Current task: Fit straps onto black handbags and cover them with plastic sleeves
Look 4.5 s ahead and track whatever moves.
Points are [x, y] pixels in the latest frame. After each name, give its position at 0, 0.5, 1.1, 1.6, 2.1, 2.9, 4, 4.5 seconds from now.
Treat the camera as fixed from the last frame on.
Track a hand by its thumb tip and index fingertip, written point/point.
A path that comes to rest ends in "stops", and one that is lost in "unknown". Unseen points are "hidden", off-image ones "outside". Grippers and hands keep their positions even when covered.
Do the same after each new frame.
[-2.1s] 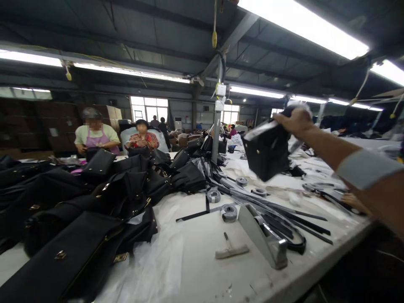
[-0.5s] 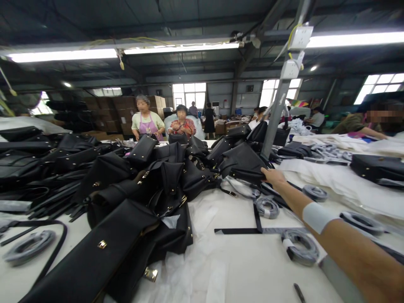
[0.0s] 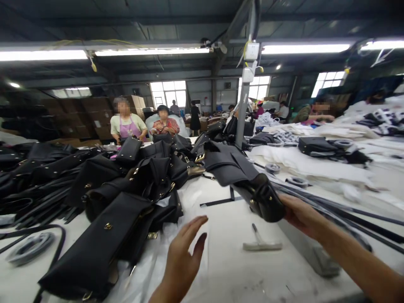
black handbag with gold clasp: [243, 178] [224, 265] [211, 249] [214, 248] [214, 245] stops
black strap in plastic sleeve: hidden hidden hidden [336, 210] [341, 223] hidden outside outside
left hand: [203, 235]/[206, 221] [214, 276]/[220, 267] [231, 292]/[236, 283] [242, 302]/[241, 283] [270, 186]/[288, 203] unknown
right hand: [270, 195]/[265, 198] [255, 264]/[261, 284] [340, 223]/[336, 218] [333, 208]/[337, 206] [326, 225]/[309, 203] outside outside outside

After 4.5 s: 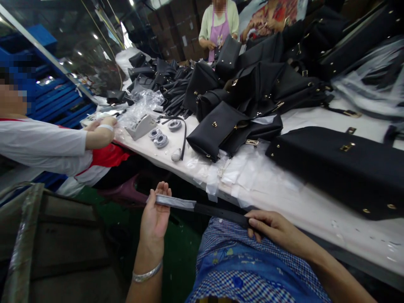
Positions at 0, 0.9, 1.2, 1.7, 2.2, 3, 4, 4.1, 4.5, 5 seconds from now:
black handbag with gold clasp: [341, 168] [341, 168] [341, 168] [341, 168] [341, 168] [347, 172] outside outside outside outside
black strap in plastic sleeve: [189, 205] [184, 219] [183, 219] [211, 214] [287, 232] [326, 177] [376, 214] [371, 214] [381, 214] [359, 199]
left hand: [153, 191]/[159, 183] [153, 195]/[161, 194] [149, 196]/[157, 196] [196, 192]/[204, 190] [297, 240]/[285, 243] [370, 176]/[321, 184] outside outside outside outside
right hand: [247, 220]/[244, 229] [248, 223]/[235, 212] [249, 226]/[237, 215] [225, 240]/[222, 227] [309, 243]/[295, 243] [360, 154]/[363, 145] outside outside outside outside

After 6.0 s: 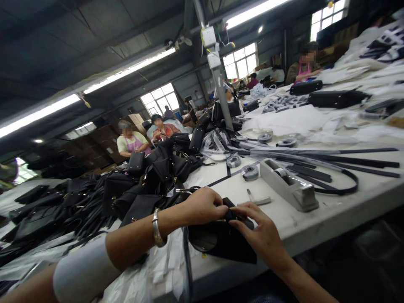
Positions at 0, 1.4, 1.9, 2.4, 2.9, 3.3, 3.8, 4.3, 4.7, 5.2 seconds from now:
black handbag with gold clasp: [222, 234] [222, 237] [218, 240] [203, 211] [214, 230] [225, 233] [227, 232] [223, 232] [226, 234] [227, 233]
black strap in plastic sleeve: [186, 240] [188, 247] [187, 254] [231, 220] [237, 229] [224, 226] [219, 227] stops
T-handled screwdriver: [259, 201] [259, 201] [259, 201] [259, 201] [259, 201] [259, 201] [259, 201] [259, 201] [259, 201] [250, 200]
left hand: [228, 210]/[220, 218] [230, 214]/[222, 221] [229, 220]/[225, 224] [232, 227]/[229, 215] [242, 241]/[235, 228] [231, 232]/[231, 222] [231, 232]/[232, 222] [234, 230]/[223, 220] [234, 233]/[228, 229] [232, 230]/[226, 228]
right hand: [232, 220]/[230, 213] [232, 222]/[230, 212] [231, 225]/[230, 219] [236, 228]/[234, 224] [239, 228]/[241, 232] [265, 233]/[270, 238] [267, 228]/[261, 220] [240, 234]/[241, 234] [240, 229]/[239, 231] [250, 200]/[251, 201]

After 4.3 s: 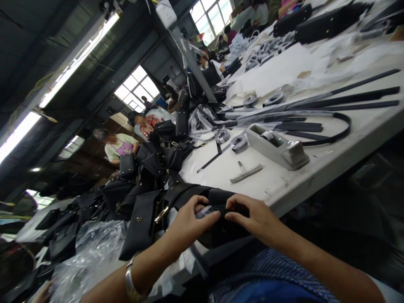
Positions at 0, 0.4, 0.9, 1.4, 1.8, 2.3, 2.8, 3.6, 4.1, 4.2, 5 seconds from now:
black handbag with gold clasp: [211, 215] [215, 216] [215, 216] [212, 213] [210, 213] [212, 213] [213, 213] [212, 214] [204, 211] [202, 211] [195, 212]
black strap in plastic sleeve: [205, 211] [206, 213] [206, 212] [206, 214] [206, 215] [206, 214] [206, 215] [206, 215] [210, 216] [209, 217] [212, 227]
T-handled screwdriver: [246, 173] [246, 173] [240, 172] [271, 208] [238, 211] [247, 201] [244, 202] [252, 202] [257, 212] [254, 211] [250, 215]
left hand: [219, 212]/[211, 203] [219, 215]/[215, 211] [217, 213]/[213, 211] [218, 214]/[214, 210] [219, 215]/[215, 211] [220, 214]/[217, 211] [222, 214]/[217, 211] [218, 215]/[216, 211] [218, 218]/[215, 212] [218, 219]/[216, 212] [222, 227]/[220, 220]
right hand: [227, 213]/[228, 212] [227, 207]/[228, 209] [240, 172]/[241, 174] [253, 192]/[257, 212] [228, 218]/[225, 208] [228, 212]/[231, 210] [229, 212]/[228, 211] [236, 204]/[235, 202] [230, 212]/[233, 224] [228, 211]/[231, 224] [222, 213]/[228, 225]

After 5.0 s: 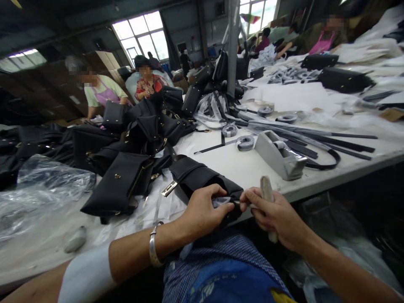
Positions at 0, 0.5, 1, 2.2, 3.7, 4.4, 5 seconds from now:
black strap in plastic sleeve: [220, 202] [216, 200] [217, 195] [214, 185] [213, 192] [215, 193] [217, 195]
T-handled screwdriver: [268, 200] [253, 205] [249, 207] [283, 208] [267, 191] [264, 201] [265, 204]
left hand: [233, 204]/[230, 199] [226, 203]/[226, 191] [223, 198]/[225, 187] [229, 187]/[225, 180] [227, 193]/[221, 186] [226, 195]/[222, 188] [229, 196]/[225, 188]
right hand: [244, 191]/[241, 204] [232, 198]/[231, 211] [232, 195]/[228, 200] [259, 191]/[255, 199] [250, 185]/[246, 188] [244, 192]/[239, 206] [243, 196]/[239, 209]

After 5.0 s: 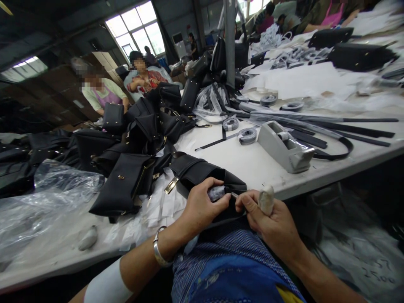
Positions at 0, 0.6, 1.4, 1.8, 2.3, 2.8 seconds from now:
black strap in plastic sleeve: [217, 194] [220, 198] [213, 180] [211, 187] [216, 225] [203, 225]
T-handled screwdriver: [266, 203] [265, 205] [273, 170] [238, 160] [233, 158] [233, 158]
left hand: [229, 194]/[225, 186] [229, 199]/[229, 190] [229, 184]/[225, 172] [227, 183]/[225, 178] [235, 184]/[230, 165] [176, 260]/[183, 264]
right hand: [242, 195]/[239, 208] [242, 192]/[239, 204] [253, 170]/[252, 171] [244, 158]/[238, 154] [206, 233]/[200, 233] [223, 208]/[222, 218]

